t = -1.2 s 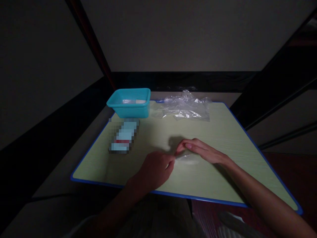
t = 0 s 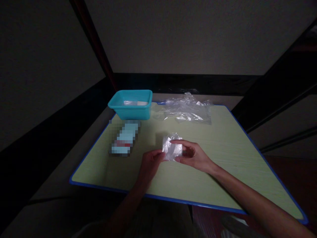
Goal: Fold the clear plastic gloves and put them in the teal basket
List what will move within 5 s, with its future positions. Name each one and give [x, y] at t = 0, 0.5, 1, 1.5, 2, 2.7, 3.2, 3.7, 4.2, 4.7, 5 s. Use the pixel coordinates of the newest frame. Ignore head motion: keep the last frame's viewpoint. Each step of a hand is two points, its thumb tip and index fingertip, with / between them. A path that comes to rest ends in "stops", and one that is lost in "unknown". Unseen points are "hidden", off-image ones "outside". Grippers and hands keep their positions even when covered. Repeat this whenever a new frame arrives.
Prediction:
folded clear plastic glove: [172, 147] [173, 147] [173, 150] [171, 156] [171, 159] [169, 157] [168, 154] [169, 152] [170, 153] [193, 139] [177, 124]
teal plastic basket: [131, 104] [131, 104] [131, 104] [131, 104] [131, 104] [131, 104] [131, 104] [131, 104] [138, 99] [157, 126] [157, 132]
left hand: [167, 154]/[168, 158] [167, 154]/[169, 156] [165, 148]/[166, 154] [166, 143]/[169, 140] [169, 145]/[172, 144] [168, 144]/[166, 141] [131, 117]/[129, 112] [130, 110]/[127, 108] [135, 108]/[131, 108] [146, 134]/[146, 130] [142, 140]/[142, 133]
right hand: [175, 161]/[170, 144] [177, 160]/[173, 145] [177, 162]/[176, 150] [178, 170]/[174, 157] [177, 170]/[172, 157] [174, 169]/[168, 155] [173, 165]/[168, 152] [173, 164]/[168, 151] [175, 162]/[169, 149] [202, 148]/[194, 132] [183, 131]/[176, 121]

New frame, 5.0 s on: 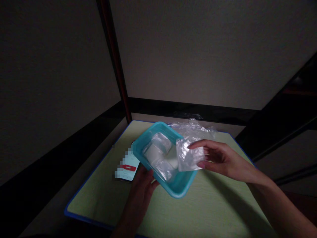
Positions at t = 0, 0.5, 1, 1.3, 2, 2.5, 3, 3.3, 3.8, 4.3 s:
folded clear plastic glove: [190, 155] [172, 167] [170, 169] [170, 168] [170, 170] [169, 168] stops
left hand: [153, 168]/[151, 158] [156, 168]/[155, 159] [157, 167]/[156, 160] [157, 167]/[157, 161] [159, 168]/[157, 163] [158, 168]/[157, 160] stops
right hand: [196, 163]/[189, 152] [176, 171]/[162, 171] [178, 172]/[163, 174] [179, 176]/[162, 169] [178, 173]/[163, 174] [179, 175]/[163, 169] [178, 170]/[165, 170] [181, 169]/[166, 172] [172, 169]/[165, 170] [170, 175]/[166, 169]

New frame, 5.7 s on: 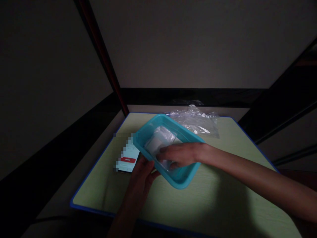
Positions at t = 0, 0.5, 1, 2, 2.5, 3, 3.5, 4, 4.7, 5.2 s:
folded clear plastic glove: [166, 162] [164, 163] [164, 164] [167, 158] [159, 141] hidden hidden hidden hidden hidden
teal plastic basket: [168, 150] [169, 150] [169, 150] [169, 149] [154, 130] [139, 119] stops
left hand: [157, 159]/[155, 150] [156, 160]/[154, 153] [157, 159]/[155, 154] [157, 158]/[156, 151] [149, 141]/[146, 137] [138, 122]/[134, 127] [137, 119]/[135, 122] [142, 122]/[143, 121] [180, 149]/[180, 147] [180, 151]/[178, 150]
right hand: [171, 169]/[160, 163] [168, 168]/[160, 163] [169, 168]/[159, 162] [180, 148]/[170, 151] [182, 126]/[175, 127] [183, 129]/[177, 129] [186, 132]/[180, 132] [194, 132]/[188, 130] [184, 139]/[182, 129] [188, 131]/[187, 122]

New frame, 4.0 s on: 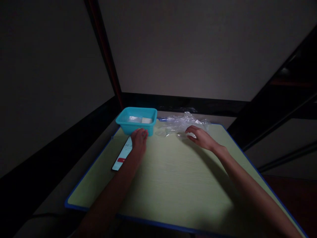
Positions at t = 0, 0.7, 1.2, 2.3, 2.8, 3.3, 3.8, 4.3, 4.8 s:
unfolded clear plastic glove: hidden hidden hidden [178, 150] [178, 154] [177, 162] [179, 168] [178, 175] [177, 175]
left hand: [141, 125]/[141, 124] [176, 151]/[175, 149] [175, 153]/[173, 153] [174, 154]/[164, 134] [170, 159]/[162, 135] [172, 166]/[166, 137] [169, 164]/[165, 137] [165, 165]/[167, 139] unknown
right hand: [188, 136]/[183, 134] [179, 142]/[177, 133] [183, 135]/[182, 127] [195, 151]/[190, 146] [194, 156]/[188, 150] [191, 165]/[185, 155] [196, 160]/[189, 157] [191, 159]/[191, 150] [190, 163]/[190, 146]

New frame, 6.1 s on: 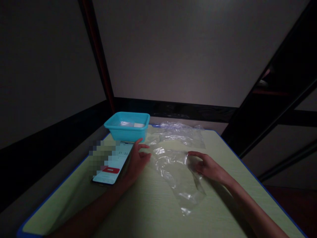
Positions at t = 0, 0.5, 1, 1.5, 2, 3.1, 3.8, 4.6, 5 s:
unfolded clear plastic glove: [177, 175] [180, 177] [174, 180] [174, 182] [173, 184] [177, 195] [180, 191] [178, 180] [179, 180]
left hand: [151, 154]/[144, 139] [170, 189]/[182, 179] [169, 183]/[170, 186] [174, 212]/[182, 181] [178, 224]/[188, 190] outside/[194, 205] [178, 232]/[194, 198] [167, 180]/[174, 176] [170, 186]/[175, 172]
right hand: [199, 168]/[185, 156] [199, 162]/[192, 152] [196, 156]/[190, 152] [191, 162]/[184, 162] [189, 164]/[182, 162] [180, 169]/[181, 157] [186, 162]/[184, 149] [185, 171]/[180, 158] [186, 168]/[182, 162]

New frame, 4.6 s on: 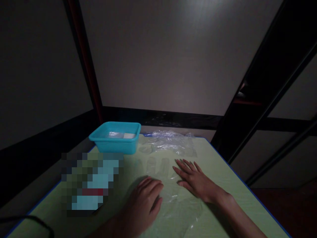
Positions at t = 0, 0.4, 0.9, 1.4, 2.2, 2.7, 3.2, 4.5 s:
unfolded clear plastic glove: [171, 195] [173, 196] [171, 200] [177, 201] [171, 215] [168, 209] [169, 207] [167, 197]
left hand: [159, 197]/[167, 191] [162, 204]/[167, 187] [162, 200]/[166, 189] [166, 231]/[176, 198] [164, 207]/[165, 178] [152, 193]/[153, 169] [163, 196]/[165, 175] [156, 188]/[159, 170]
right hand: [178, 184]/[172, 169] [179, 181]/[174, 174] [176, 182]/[169, 175] [176, 178]/[168, 168] [166, 188]/[161, 170] [175, 175]/[172, 161] [167, 178]/[164, 165] [172, 174]/[169, 162]

